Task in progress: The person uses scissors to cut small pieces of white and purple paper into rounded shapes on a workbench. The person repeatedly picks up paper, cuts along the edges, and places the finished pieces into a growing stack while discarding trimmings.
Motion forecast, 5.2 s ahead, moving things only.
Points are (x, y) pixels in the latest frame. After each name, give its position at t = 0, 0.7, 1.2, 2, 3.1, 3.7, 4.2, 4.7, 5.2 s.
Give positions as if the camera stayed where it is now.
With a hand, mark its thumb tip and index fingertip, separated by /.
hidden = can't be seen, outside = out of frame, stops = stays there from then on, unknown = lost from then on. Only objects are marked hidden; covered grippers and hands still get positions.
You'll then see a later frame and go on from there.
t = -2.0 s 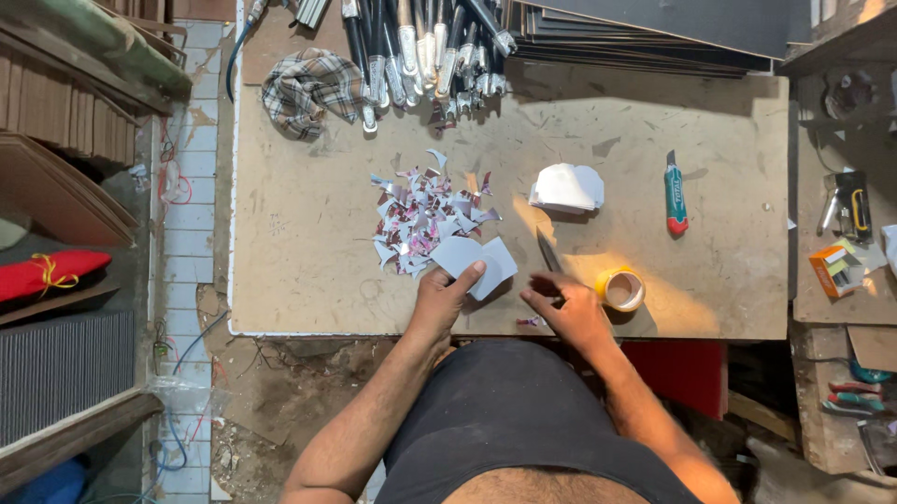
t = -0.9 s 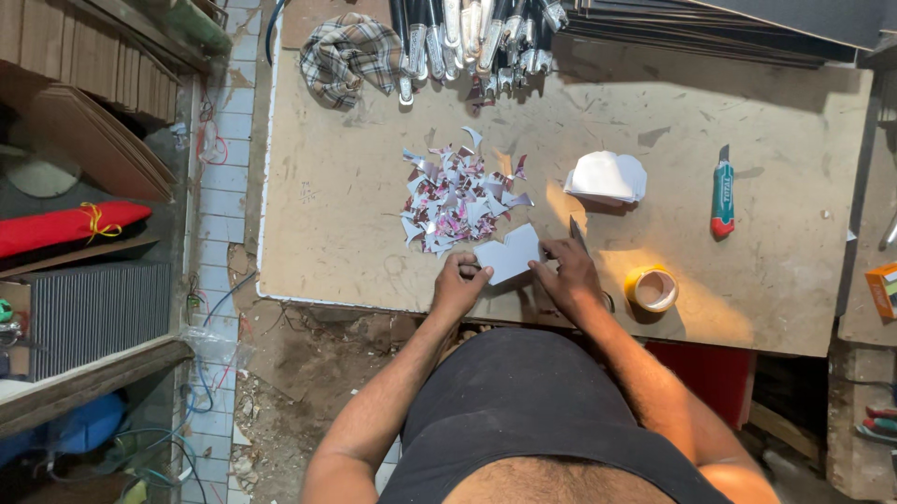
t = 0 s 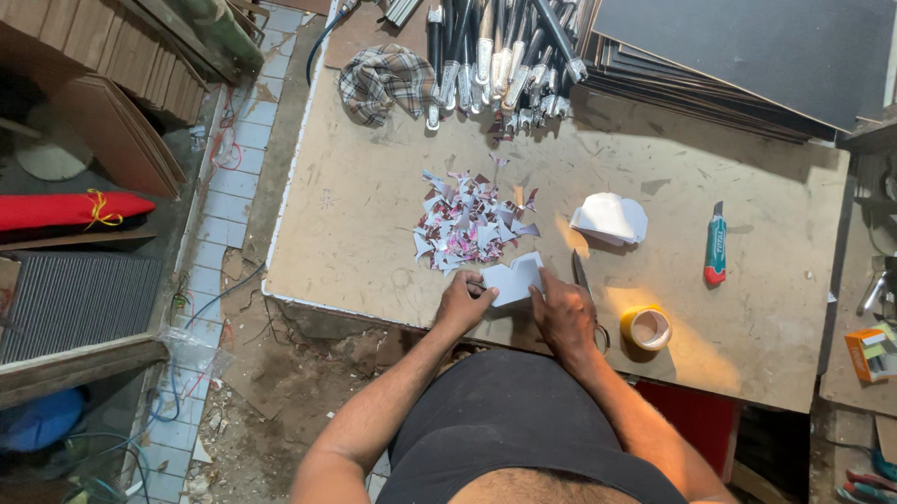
large metal scissors: (587, 300) (587, 300) (587, 300) (587, 300) hidden (582, 311) (581, 312) (584, 297) (550, 306)
white paper piece: (512, 279) (515, 280) (517, 279) (516, 279) (543, 259) (491, 251) (483, 260) (502, 280) (529, 290)
left hand: (496, 291)/(476, 279) (499, 290)/(480, 278) (501, 289)/(481, 277) (501, 291)/(482, 276) (525, 262)/(507, 223) (487, 249)/(497, 245) (478, 251)/(490, 246) (496, 263)/(511, 260) (524, 273)/(534, 258)
right hand: (534, 286)/(542, 268) (529, 290)/(541, 269) (531, 283)/(544, 261) (539, 281)/(543, 254) (547, 276)/(559, 261) (574, 332)/(589, 319) (578, 344)/(592, 333) (576, 340)/(570, 334) (522, 362)/(526, 339)

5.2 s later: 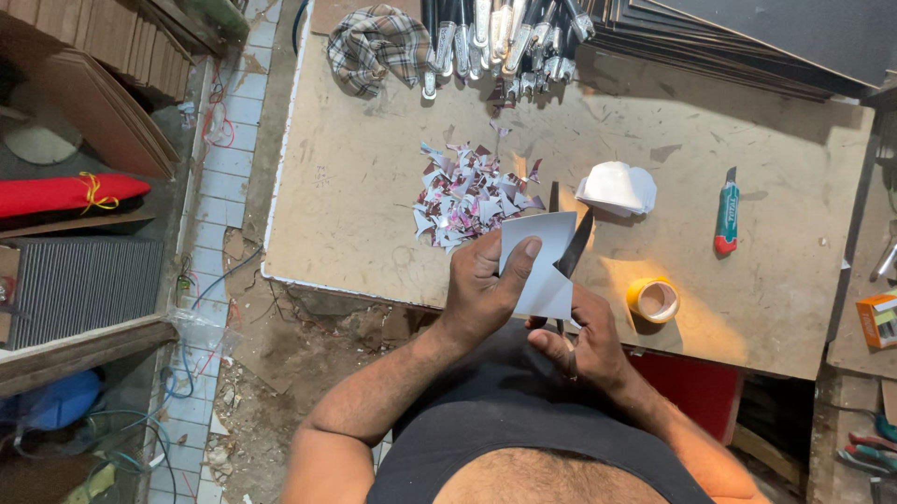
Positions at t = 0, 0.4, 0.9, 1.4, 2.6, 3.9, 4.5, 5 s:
large metal scissors: (561, 280) (559, 288) (561, 298) (555, 283) (555, 288) (553, 289) (593, 276) (577, 287)
white paper piece: (538, 265) (527, 271) (519, 286) (504, 284) (508, 234) (512, 252) (507, 238) (622, 193)
left hand: (533, 247)/(544, 231) (527, 249)/(541, 242) (523, 264)/(537, 263) (510, 262)/(522, 264) (519, 240)/(527, 231) (526, 262)/(530, 263) (506, 240)/(513, 242) (547, 252)/(541, 229)
right hand: (531, 339)/(535, 315) (535, 334)/(534, 314) (547, 337)/(548, 327) (542, 317)/(551, 323) (533, 349)/(534, 298) (543, 336)/(555, 331) (586, 303)/(596, 305) (638, 209)/(644, 189)

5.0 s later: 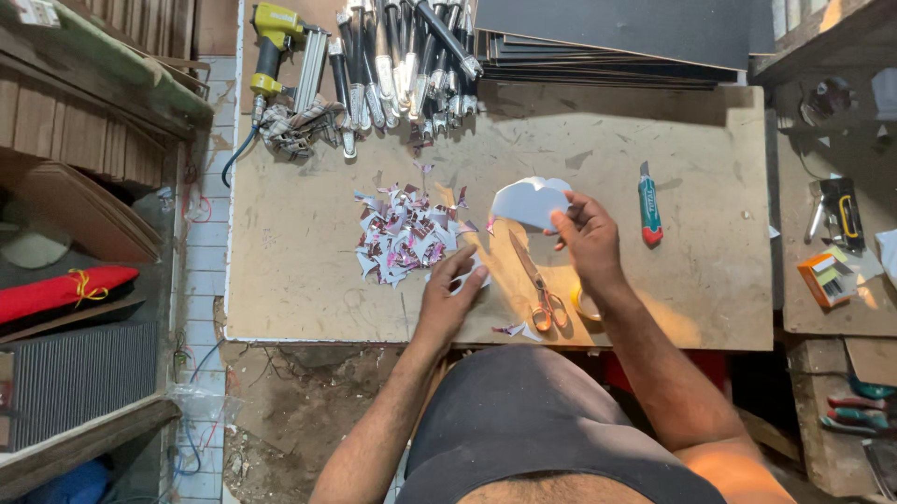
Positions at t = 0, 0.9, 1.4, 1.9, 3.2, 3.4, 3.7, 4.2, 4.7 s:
white paper piece: (530, 206) (511, 211) stops
white paper piece: hidden (452, 274) (453, 264) (441, 271) (450, 282) (453, 288) (448, 285) (453, 310) (484, 365)
left hand: (479, 275)/(472, 253) (444, 285)/(423, 274) (448, 271)/(425, 261) (430, 281)/(401, 267) (424, 299)/(423, 281) (435, 301)/(436, 283) (415, 297)/(407, 280) (435, 317)/(415, 282) (469, 383)/(466, 351)
right hand: (553, 216)/(555, 196) (472, 297)/(470, 272) (467, 272)/(466, 262) (470, 265)/(461, 261) (478, 279)/(465, 281) (483, 286)/(466, 291) (484, 278)/(480, 275) (466, 316)/(457, 270) (500, 375)/(493, 337)

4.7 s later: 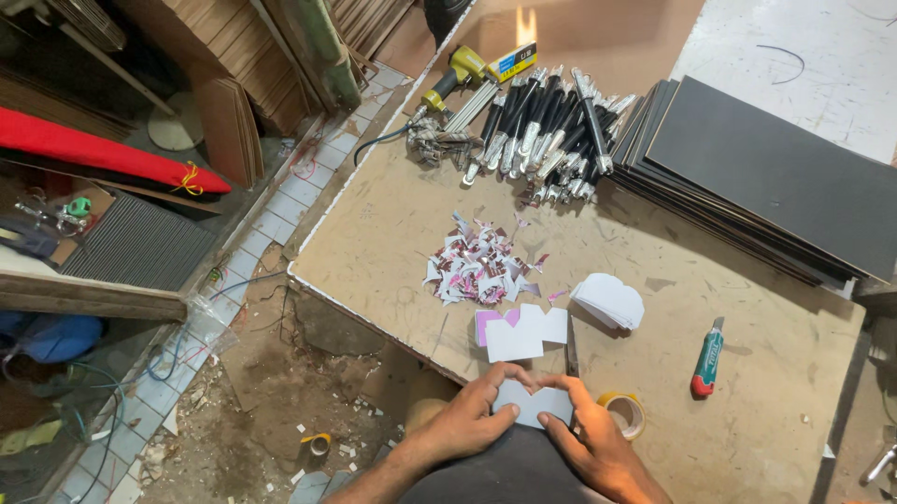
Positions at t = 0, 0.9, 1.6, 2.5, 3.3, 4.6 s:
large metal scissors: (572, 361) hidden (563, 365) (591, 359) (574, 350) (598, 322)
white paper piece: (533, 403) (558, 315) (502, 309) (520, 330) (548, 338) (525, 346)
left hand: (516, 407)/(528, 379) (553, 310)/(564, 311) (501, 300)/(504, 294) (522, 311)/(532, 308) (552, 320)/(556, 320) (531, 328)/(537, 332)
right hand: (539, 423)/(547, 388) (560, 343)/(571, 324) (558, 401)/(570, 397) (572, 409)/(570, 408) (539, 407)/(535, 386) (553, 389)/(560, 389)

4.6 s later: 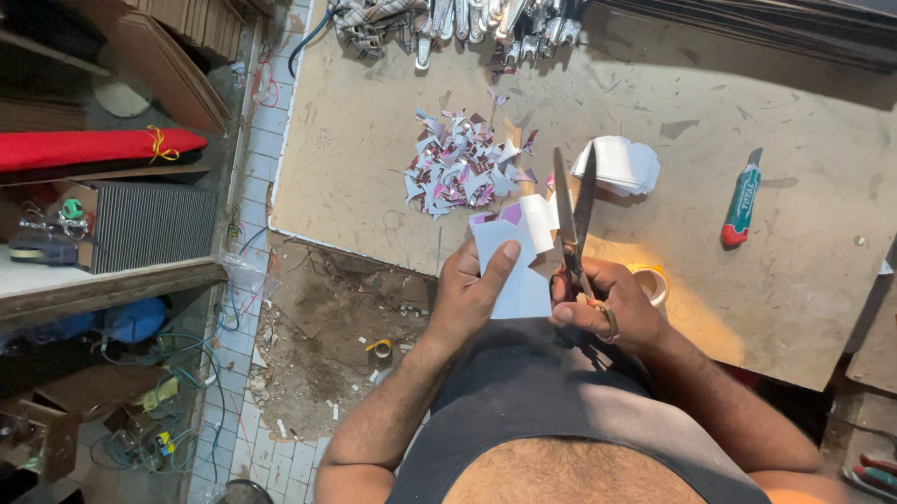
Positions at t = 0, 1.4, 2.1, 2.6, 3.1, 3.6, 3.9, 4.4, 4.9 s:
large metal scissors: (573, 255) (566, 275) (573, 277) (576, 267) (670, 226) (657, 209) stops
white paper piece: (510, 270) (504, 228) (514, 243) (510, 233) (495, 221) (537, 209) (612, 156) (621, 147) (621, 147)
left hand: (511, 250)/(524, 247) (525, 232)/(529, 223) (533, 253)/(538, 250) (520, 241)/(523, 240) (506, 223)/(509, 228) (554, 217)/(554, 211) (528, 220)/(521, 203) (519, 252)/(506, 209) (511, 249)/(505, 210)
right hand: (553, 309)/(564, 302) (544, 318)/(542, 288) (562, 328)/(573, 321) (575, 308)/(596, 299) (685, 260)/(690, 234) (580, 233)/(580, 209) (634, 162)/(642, 141) (558, 217)/(553, 182) (587, 239)/(600, 199)

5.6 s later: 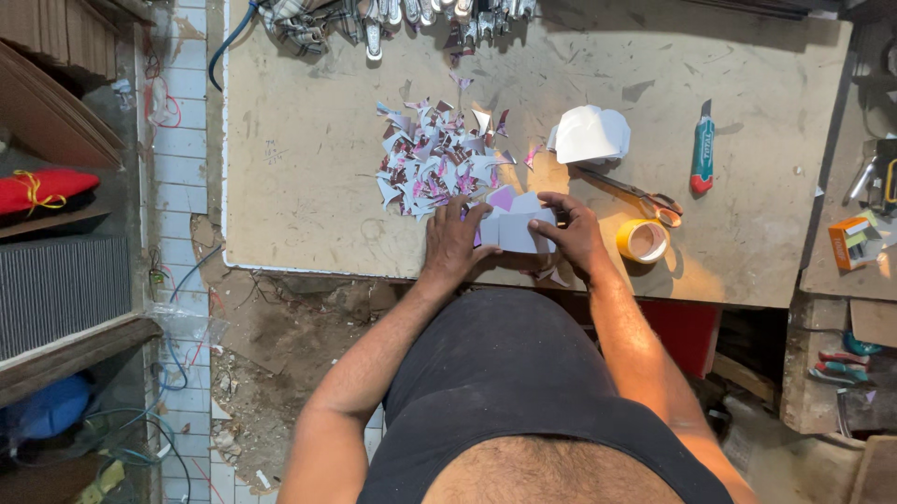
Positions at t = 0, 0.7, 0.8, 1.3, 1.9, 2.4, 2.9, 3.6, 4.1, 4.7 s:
large metal scissors: (634, 193) (634, 193) (634, 193) (634, 193) (634, 193) (647, 189) (671, 197) (550, 271) (535, 265) (532, 269)
white paper piece: (514, 228) (499, 215) (504, 213) (505, 213) (524, 190) (474, 201) (467, 230) (503, 252) (506, 254) (495, 268)
left hand: (497, 254)/(487, 207) (487, 221)/(480, 191) (484, 222)/(481, 195) (484, 225)/(495, 205) (504, 194)/(487, 160) (469, 185)/(476, 180) (462, 211)/(475, 205) (498, 230)/(510, 218) (506, 233)/(510, 224) (499, 238)/(504, 244)
right hand: (532, 226)/(540, 197) (517, 225)/(521, 207) (513, 227)/(523, 196) (513, 226)/(510, 207) (522, 211)/(533, 194) (670, 190)/(661, 176) (703, 214)/(709, 210) (533, 333)/(517, 296) (506, 317)/(508, 280) (525, 307)/(532, 298)

